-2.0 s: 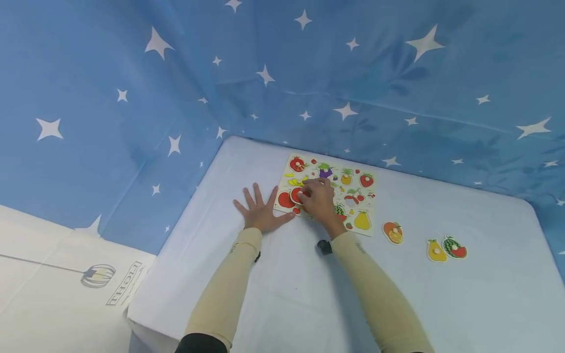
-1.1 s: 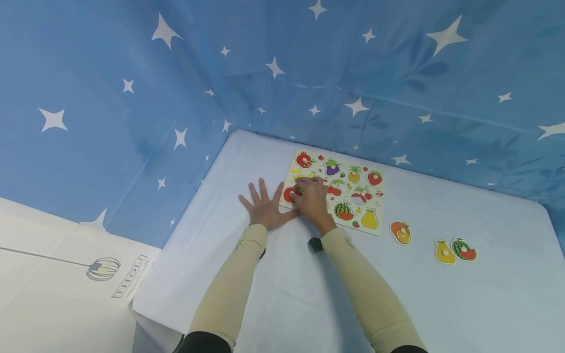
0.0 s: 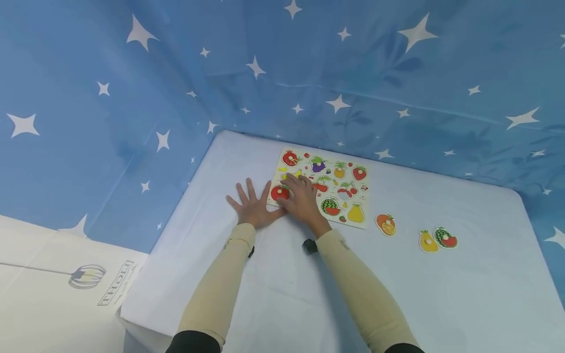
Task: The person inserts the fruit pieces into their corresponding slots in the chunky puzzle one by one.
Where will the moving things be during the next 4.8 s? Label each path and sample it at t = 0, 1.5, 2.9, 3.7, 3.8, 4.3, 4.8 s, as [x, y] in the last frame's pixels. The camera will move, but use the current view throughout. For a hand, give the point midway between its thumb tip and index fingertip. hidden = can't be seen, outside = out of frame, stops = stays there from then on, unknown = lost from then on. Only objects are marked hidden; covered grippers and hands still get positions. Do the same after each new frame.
orange fruit puzzle piece: [386, 225] [386, 225] [388, 223] [388, 221] [388, 220] [379, 215] [363, 208]
right hand: [283, 191] [343, 195] [394, 222] [395, 220] [395, 219] [387, 214] [371, 206]

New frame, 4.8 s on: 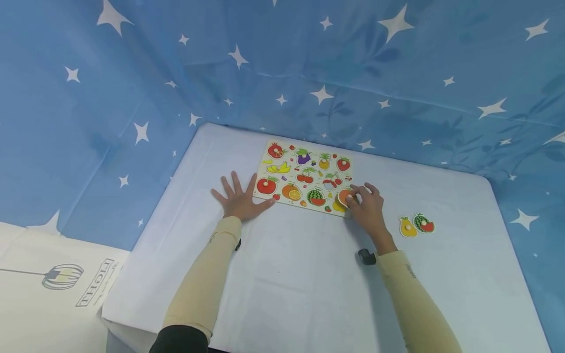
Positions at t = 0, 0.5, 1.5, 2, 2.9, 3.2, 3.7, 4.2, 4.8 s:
orange fruit puzzle piece: [347, 198] [324, 192] [289, 190] stops
right hand: [354, 196] [331, 192] [295, 190] [294, 190] [295, 191] [298, 186] [315, 188] [343, 190] [393, 198]

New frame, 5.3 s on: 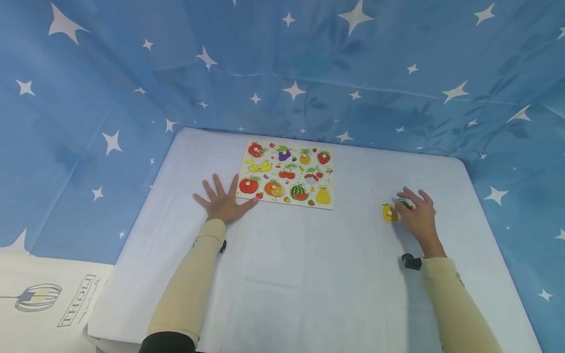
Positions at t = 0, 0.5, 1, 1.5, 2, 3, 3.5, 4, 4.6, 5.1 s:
watermelon puzzle piece: [404, 206] [404, 207] [407, 208] [405, 204] [392, 198] [351, 192] [326, 189] [305, 191] [299, 192] [299, 191]
right hand: [403, 198] [409, 208] [411, 209] [414, 204] [399, 198] [357, 192] [330, 189] [308, 191] [301, 192] [300, 192]

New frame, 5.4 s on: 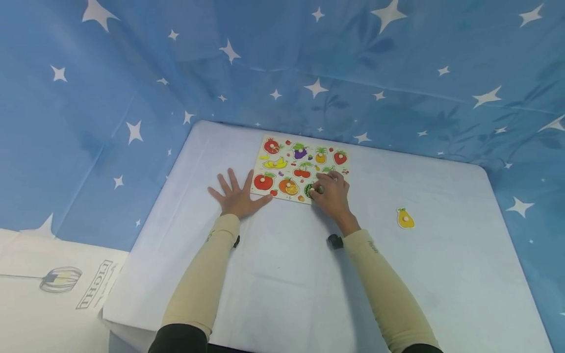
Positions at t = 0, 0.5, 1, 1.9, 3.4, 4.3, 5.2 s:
yellow pear puzzle piece: [405, 219] [405, 219] [405, 219] hidden [392, 211] [354, 199] [337, 197]
right hand: [316, 192] [323, 185] [346, 188] [402, 207] [399, 211] [360, 198] [342, 198]

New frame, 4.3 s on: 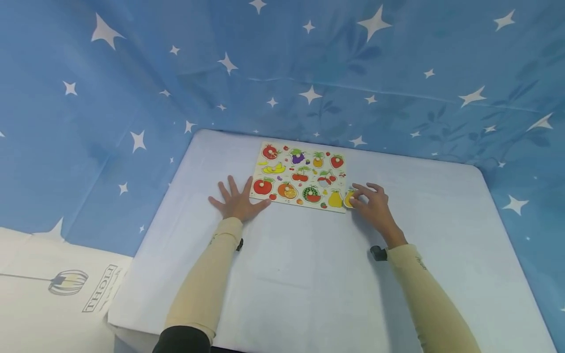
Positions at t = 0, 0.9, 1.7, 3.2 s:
yellow pear puzzle piece: [351, 200] [335, 199] stops
right hand: [357, 199] [340, 200] stops

